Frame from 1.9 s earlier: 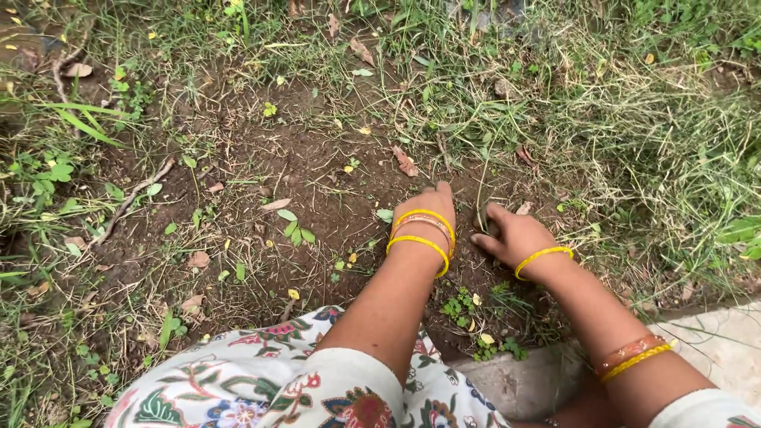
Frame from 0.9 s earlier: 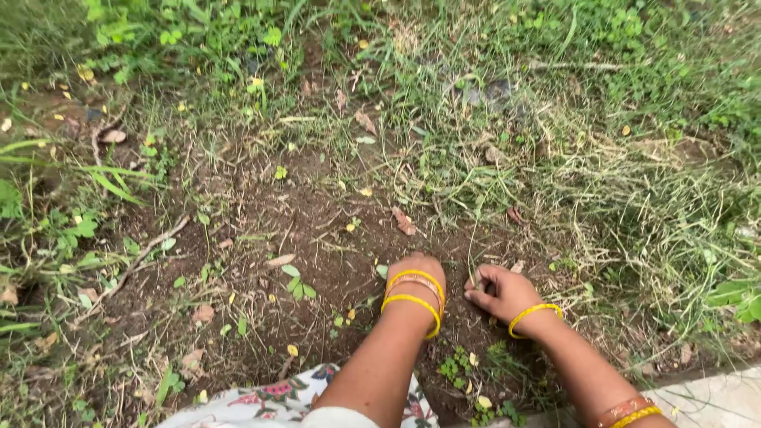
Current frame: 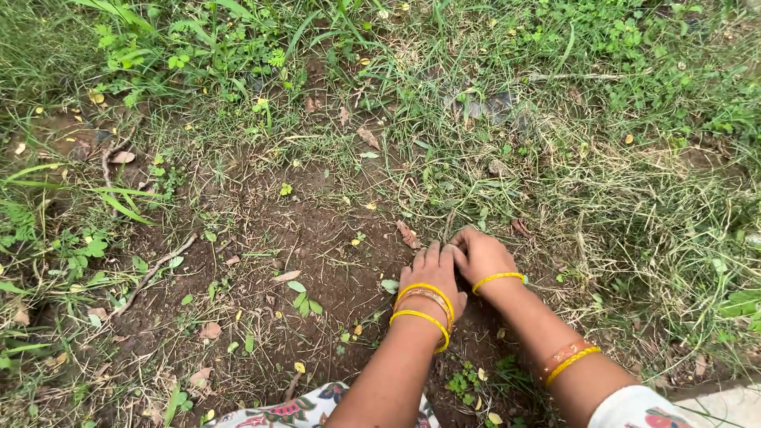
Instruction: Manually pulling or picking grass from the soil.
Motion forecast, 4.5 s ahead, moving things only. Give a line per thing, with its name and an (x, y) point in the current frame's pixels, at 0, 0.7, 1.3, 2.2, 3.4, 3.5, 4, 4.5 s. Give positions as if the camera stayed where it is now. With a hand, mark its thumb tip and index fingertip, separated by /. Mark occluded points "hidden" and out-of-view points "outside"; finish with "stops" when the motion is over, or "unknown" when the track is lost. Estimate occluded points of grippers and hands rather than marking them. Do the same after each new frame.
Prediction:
left hand: (461, 298)/(444, 247) (465, 306)/(449, 252) (465, 304)/(449, 257) (468, 303)/(450, 264) (457, 294)/(446, 241) (457, 295)/(447, 245) (458, 293)/(448, 253) (455, 291)/(446, 252)
right hand: (451, 249)/(457, 243) (471, 265)/(485, 259) (478, 245)/(493, 239) (480, 224)/(490, 216) (502, 243)/(507, 237) (514, 236)/(521, 233) (519, 221)/(532, 217) (469, 255)/(484, 232)

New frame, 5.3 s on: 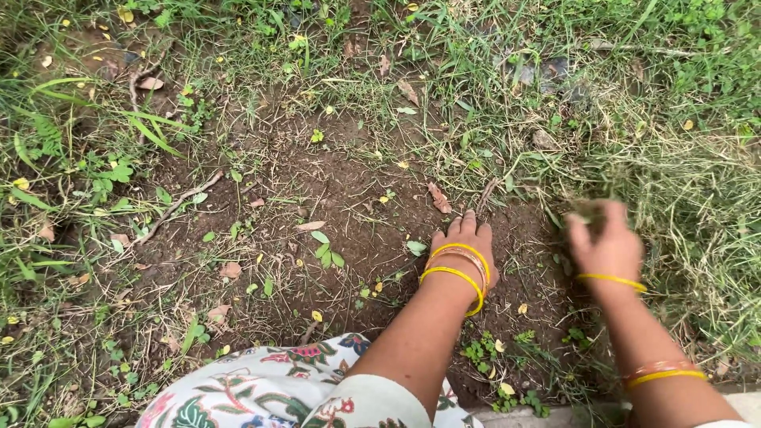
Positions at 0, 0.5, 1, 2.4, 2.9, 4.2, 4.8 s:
left hand: (488, 266)/(481, 225) (489, 255)/(478, 210) (490, 260)/(478, 214) (488, 262)/(478, 219) (487, 265)/(481, 218) (492, 267)/(479, 224) (489, 267)/(479, 227)
right hand: (569, 218)/(589, 208) (493, 268)/(497, 247) (507, 260)/(513, 254) (541, 239)/(552, 240) (634, 231)/(646, 231) (597, 269)/(604, 267) (555, 263)/(565, 255)

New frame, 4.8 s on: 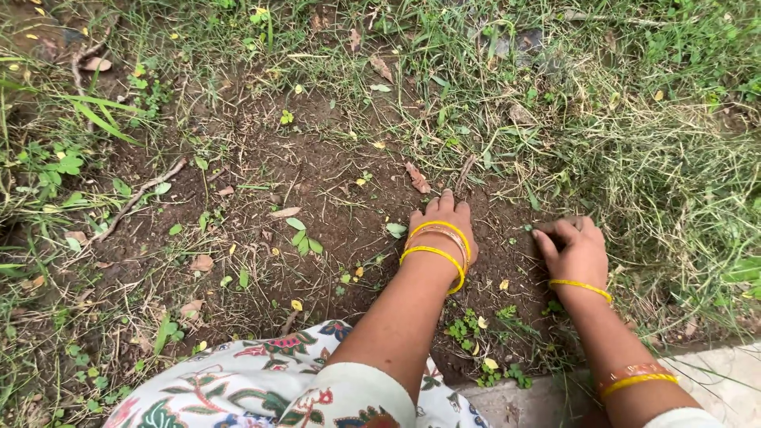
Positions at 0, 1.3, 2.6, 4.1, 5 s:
left hand: (469, 245)/(458, 205) (471, 244)/(461, 205) (479, 308)/(480, 298) (464, 281)/(469, 265) (499, 277)/(504, 251)
right hand: (533, 237)/(543, 229) (541, 217)/(551, 218) (546, 211)/(560, 219) (505, 288)/(509, 277) (581, 235)/(590, 233)

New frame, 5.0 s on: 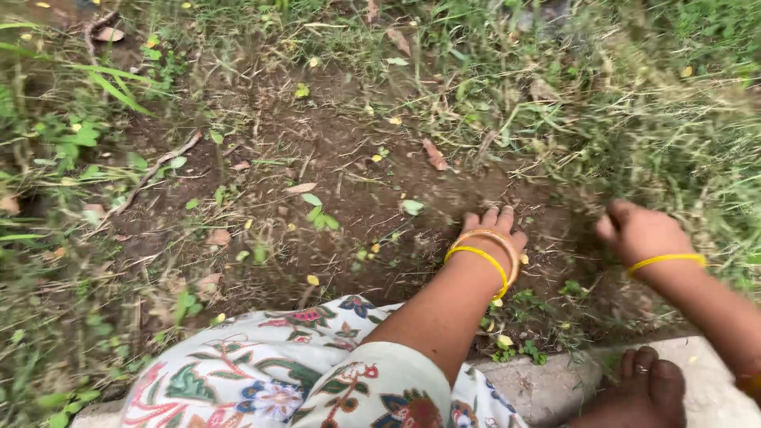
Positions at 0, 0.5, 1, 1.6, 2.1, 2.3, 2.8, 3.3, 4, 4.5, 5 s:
left hand: (512, 262)/(517, 236) (492, 271)/(508, 237) (495, 285)/(509, 238) (501, 283)/(506, 237) (499, 280)/(505, 234) (499, 278)/(505, 235) (492, 278)/(505, 233) (489, 264)/(504, 232) stops
right hand: (597, 221)/(605, 219) (533, 289)/(554, 271) (574, 295)/(581, 282) (566, 287)/(564, 277) (553, 316)/(580, 307) (561, 309)/(581, 310) (535, 285)/(558, 275) (542, 303)/(552, 294) (550, 274)/(553, 267) (569, 247)/(601, 237) (575, 262)/(582, 268)

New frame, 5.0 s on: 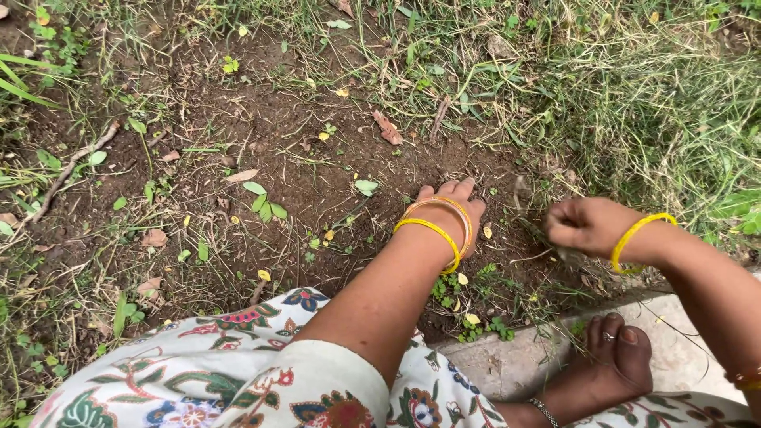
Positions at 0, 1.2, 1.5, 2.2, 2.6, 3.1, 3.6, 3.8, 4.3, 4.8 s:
left hand: (458, 246)/(475, 207) (457, 242)/(473, 207) (459, 242)/(474, 207) (460, 243)/(474, 205) (468, 233)/(481, 200) (465, 244)/(483, 206) (470, 237)/(478, 182) stops
right hand: (549, 235)/(557, 239) (555, 220)/(566, 218) (563, 212)/(566, 205) (570, 201)/(570, 197) (573, 178)/(570, 187) (562, 172)/(575, 168) (546, 182)/(565, 154) (562, 171)/(587, 149) (597, 168)/(612, 160) (546, 171)/(563, 137)

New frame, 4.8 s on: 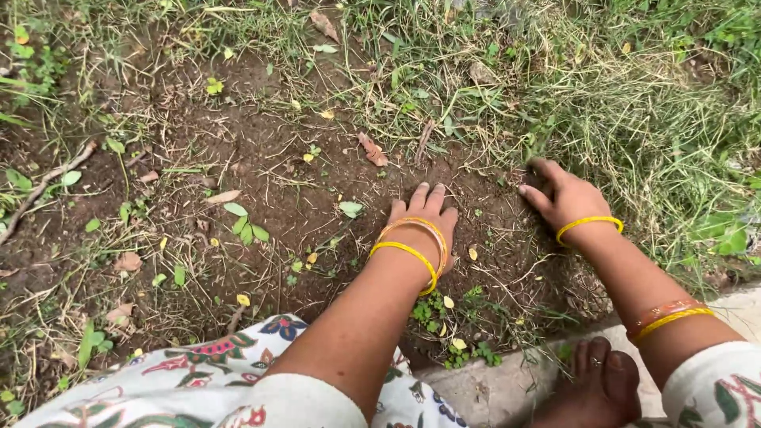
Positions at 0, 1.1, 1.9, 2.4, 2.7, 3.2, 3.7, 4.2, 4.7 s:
bunch of grass and leafy weeds: (533, 150) (536, 143) (551, 120) (551, 132) (568, 125) (561, 143) (508, 149) (493, 153) hidden
left hand: (448, 263)/(450, 209) (446, 258)/(446, 205) (447, 254)/(447, 204) (440, 250)/(448, 204) (442, 251)/(450, 203) (444, 249)/(448, 200) (445, 247)/(446, 176) (445, 251)/(442, 188) (448, 249)/(446, 170)
right hand: (520, 195)/(536, 162) (539, 158)/(552, 158) (547, 148)/(564, 130) (548, 149)/(575, 120) (551, 143)/(573, 128) (551, 158)/(579, 142) (508, 161)/(515, 137) (485, 166)/(507, 156) (460, 201)/(474, 170)

